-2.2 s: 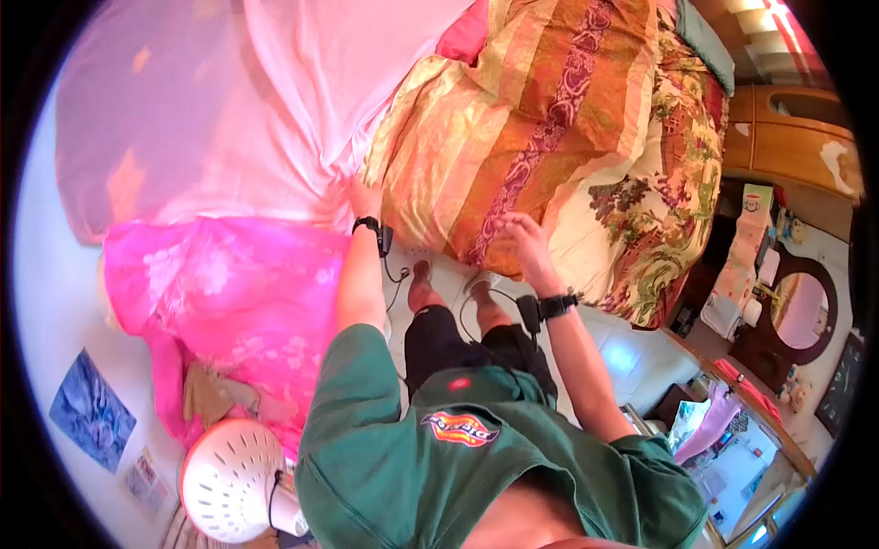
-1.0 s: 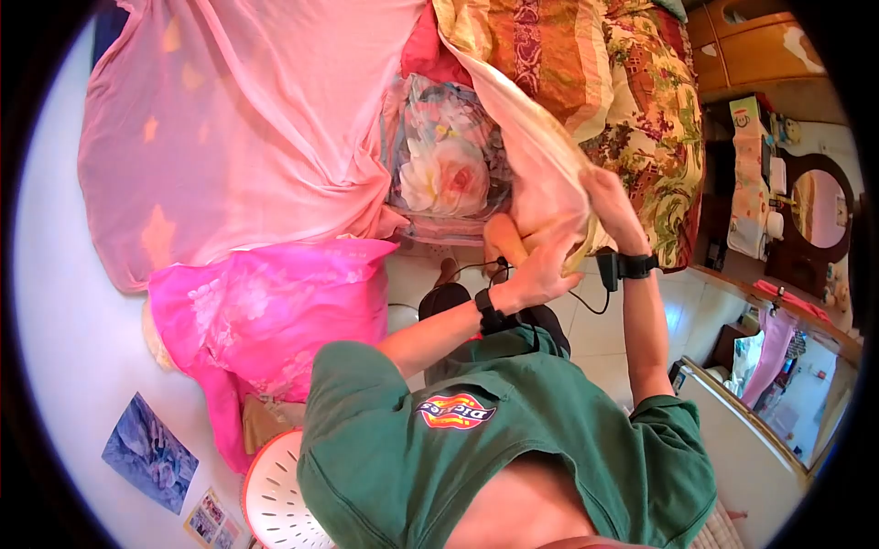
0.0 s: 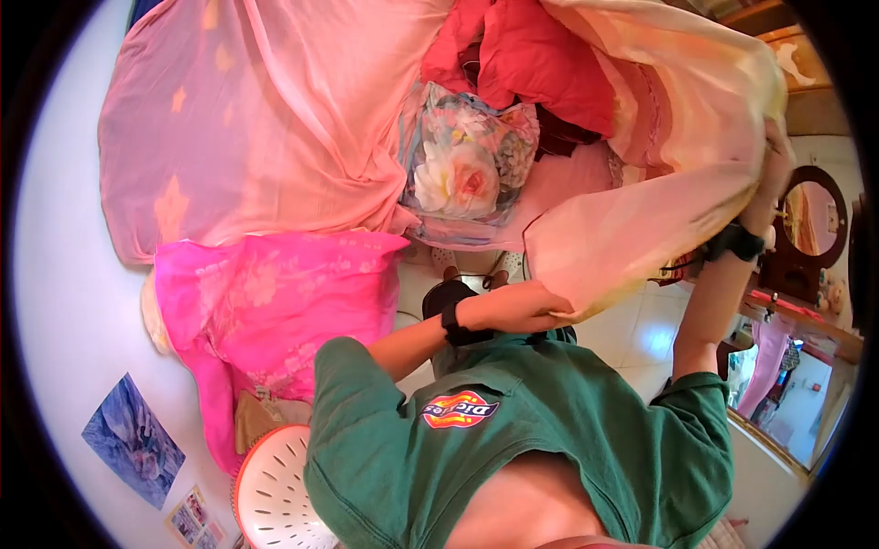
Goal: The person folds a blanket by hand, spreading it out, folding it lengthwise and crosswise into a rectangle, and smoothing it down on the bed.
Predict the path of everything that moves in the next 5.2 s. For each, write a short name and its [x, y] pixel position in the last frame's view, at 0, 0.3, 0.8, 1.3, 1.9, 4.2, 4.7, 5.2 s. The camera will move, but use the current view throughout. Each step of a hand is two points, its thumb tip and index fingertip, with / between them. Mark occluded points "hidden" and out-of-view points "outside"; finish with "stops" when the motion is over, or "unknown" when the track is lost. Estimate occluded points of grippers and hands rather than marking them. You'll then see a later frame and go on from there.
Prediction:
orange striped and floral blanket: [666, 130] [590, 125] [522, 131] [517, 127] [554, 71] [734, 117] [732, 95] [728, 103]
left hand: [558, 324]/[562, 319] [508, 350]/[528, 339] [387, 351]/[395, 320] [326, 380]/[323, 350] [491, 334]/[492, 335] unknown
right hand: [755, 127]/[747, 108] [448, 100]/[438, 92] [193, 213]/[187, 175] [113, 223]/[108, 171] [250, 206]/[233, 178] [756, 308]/[758, 290] [728, 199]/[756, 155] [729, 214]/[719, 192]

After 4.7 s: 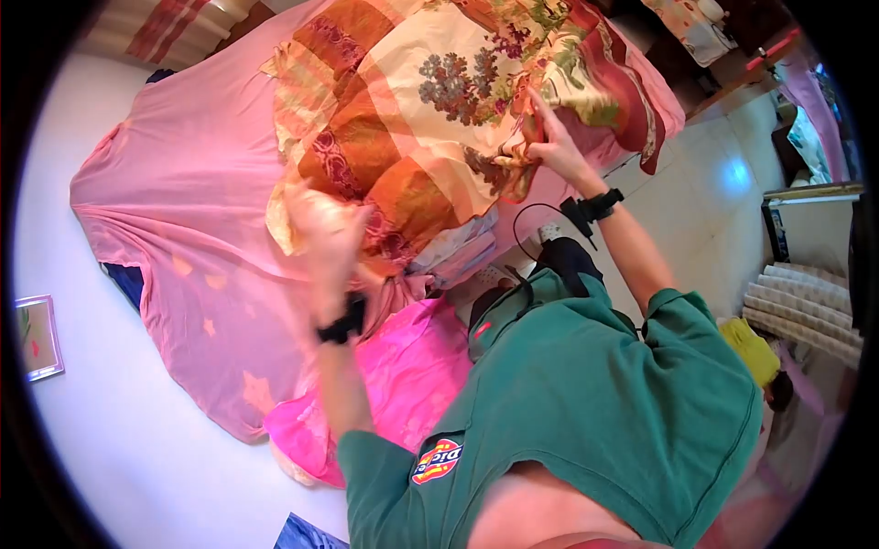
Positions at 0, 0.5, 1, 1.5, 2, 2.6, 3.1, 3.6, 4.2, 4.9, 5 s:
orange striped and floral blanket: [453, 110] [497, 49] [502, 51] [524, 57] [539, 117] [522, 89] [530, 86] [510, 80] [450, 53] [362, 78] [339, 77]
left hand: [368, 216]/[330, 189] [549, 156]/[548, 145] [567, 127]/[568, 117] [294, 222]/[270, 212] [298, 392]/[267, 388] [297, 411]/[289, 413] [299, 371]/[294, 374] [323, 291]/[291, 271] [565, 143]/[569, 108] [333, 153]/[346, 148] [288, 145]/[302, 136]
right hand: [535, 147]/[531, 87] [568, 130]/[560, 109] [565, 118]/[548, 128] [717, 83]/[711, 81] [754, 124]/[752, 111] [756, 116]/[754, 117] [743, 129]/[740, 127] [681, 101]/[680, 101] [483, 138]/[460, 137] [550, 208]/[520, 195] [592, 219]/[555, 203]

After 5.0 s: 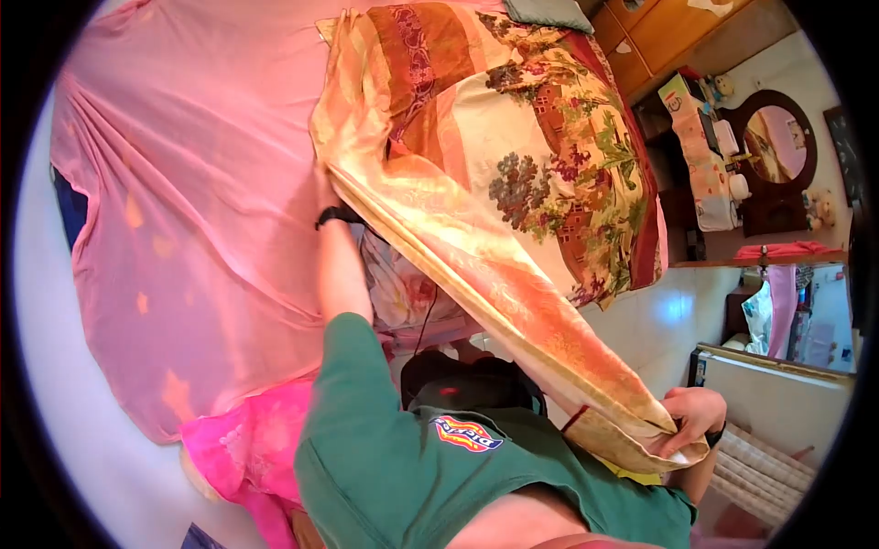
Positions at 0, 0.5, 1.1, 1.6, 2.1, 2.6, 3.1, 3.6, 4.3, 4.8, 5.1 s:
orange striped and floral blanket: [481, 165] [443, 160] [417, 131] [403, 119] [410, 137] [407, 168] [436, 217] [499, 253] [528, 264] [507, 285] [519, 288]
left hand: [321, 157]/[339, 151] [218, 100]/[225, 91] [333, 121]/[339, 120] [274, 64]/[287, 66] [192, 51]/[194, 42] [269, 232]/[280, 234] [321, 316]/[308, 298] [297, 372]/[300, 361] [508, 319]/[495, 304] [426, 360]/[419, 356] [350, 397]/[335, 397]
right hand: [658, 459]/[634, 434] [553, 403]/[552, 398] [595, 453]/[592, 457] [621, 461]/[622, 457] [492, 376]/[490, 374] [255, 287]/[257, 290] [307, 304]/[296, 280] [568, 301]/[564, 303] [584, 301]/[578, 308] [608, 335]/[606, 333] [663, 340]/[659, 335]

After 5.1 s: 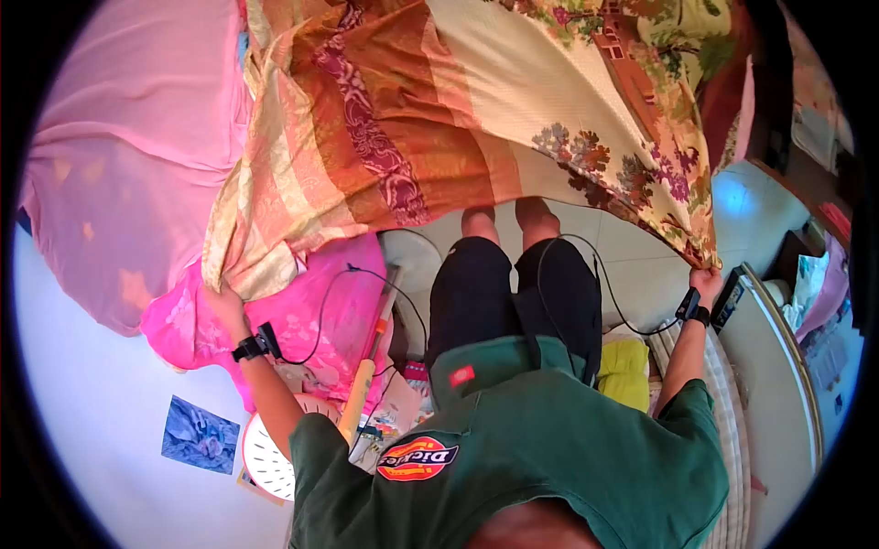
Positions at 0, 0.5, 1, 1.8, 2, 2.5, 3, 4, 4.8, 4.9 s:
orange striped and floral blanket: [467, 110] [376, 189] [493, 50] [516, 50] [511, 65] [699, 227] [650, 108] [605, 78] [499, 105] [494, 107]
left hand: [223, 276]/[212, 276] [123, 302]/[119, 291] [547, 239]/[537, 159] [558, 193]/[542, 189] [461, 188]/[453, 186] [322, 275]/[240, 132] [769, 262]/[779, 169] [713, 182]/[712, 155] [687, 230]/[682, 181] [680, 228]/[673, 207]
right hand: [710, 261]/[708, 249] [770, 233]/[762, 209] [589, 199]/[606, 163] [613, 105]/[608, 100] [678, 126]/[682, 118] unknown

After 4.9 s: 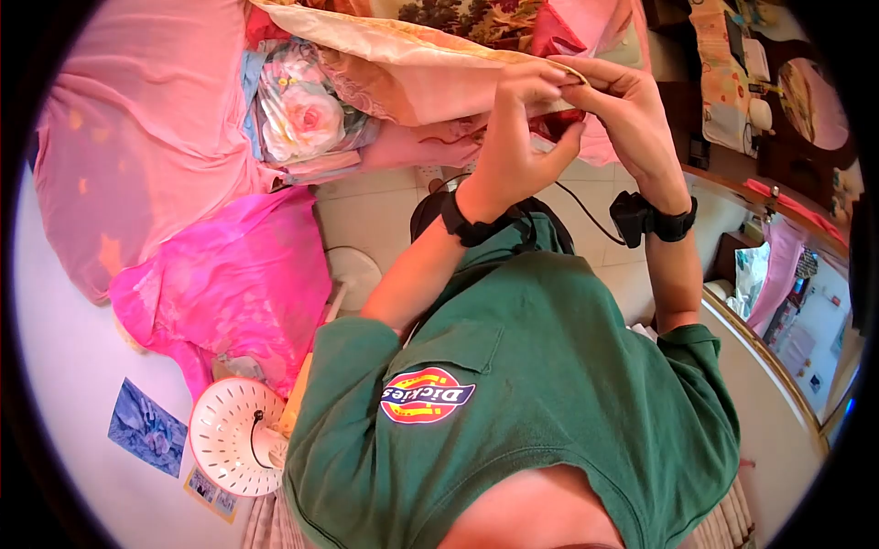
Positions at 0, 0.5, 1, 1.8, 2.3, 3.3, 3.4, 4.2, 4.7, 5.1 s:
orange striped and floral blanket: [439, 48] [512, 33] [507, 26] [547, 12] hidden [501, 123] [501, 120] [505, 129] [498, 122] [501, 80]
left hand: [573, 124]/[552, 91] [500, 89]/[470, 73] [428, 111]/[423, 112] [446, 121]/[413, 120] unknown
right hand: [574, 89]/[559, 60] [770, 39]/outside unknown

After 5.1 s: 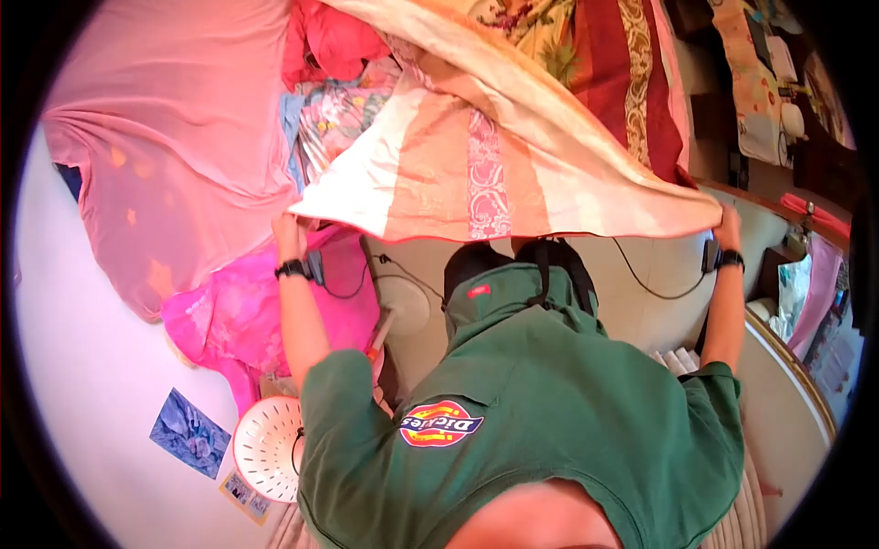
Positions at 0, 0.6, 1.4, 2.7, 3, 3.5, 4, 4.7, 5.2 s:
orange striped and floral blanket: [522, 124] [530, 45] [510, 41] outside [561, 301] [500, 178] [459, 143] [472, 119] [489, 143]
left hand: [292, 206]/[297, 196] [249, 196]/[251, 184] [222, 70]/[239, 63] [70, 338]/[59, 343] [189, 355]/[182, 347] [346, 306]/[354, 298] [279, 197]/[283, 188] [365, 210]/[374, 199] [355, 258]/[360, 253]
right hand: [714, 216]/[718, 202] [782, 184]/[776, 181] [708, 38]/[704, 42] unknown

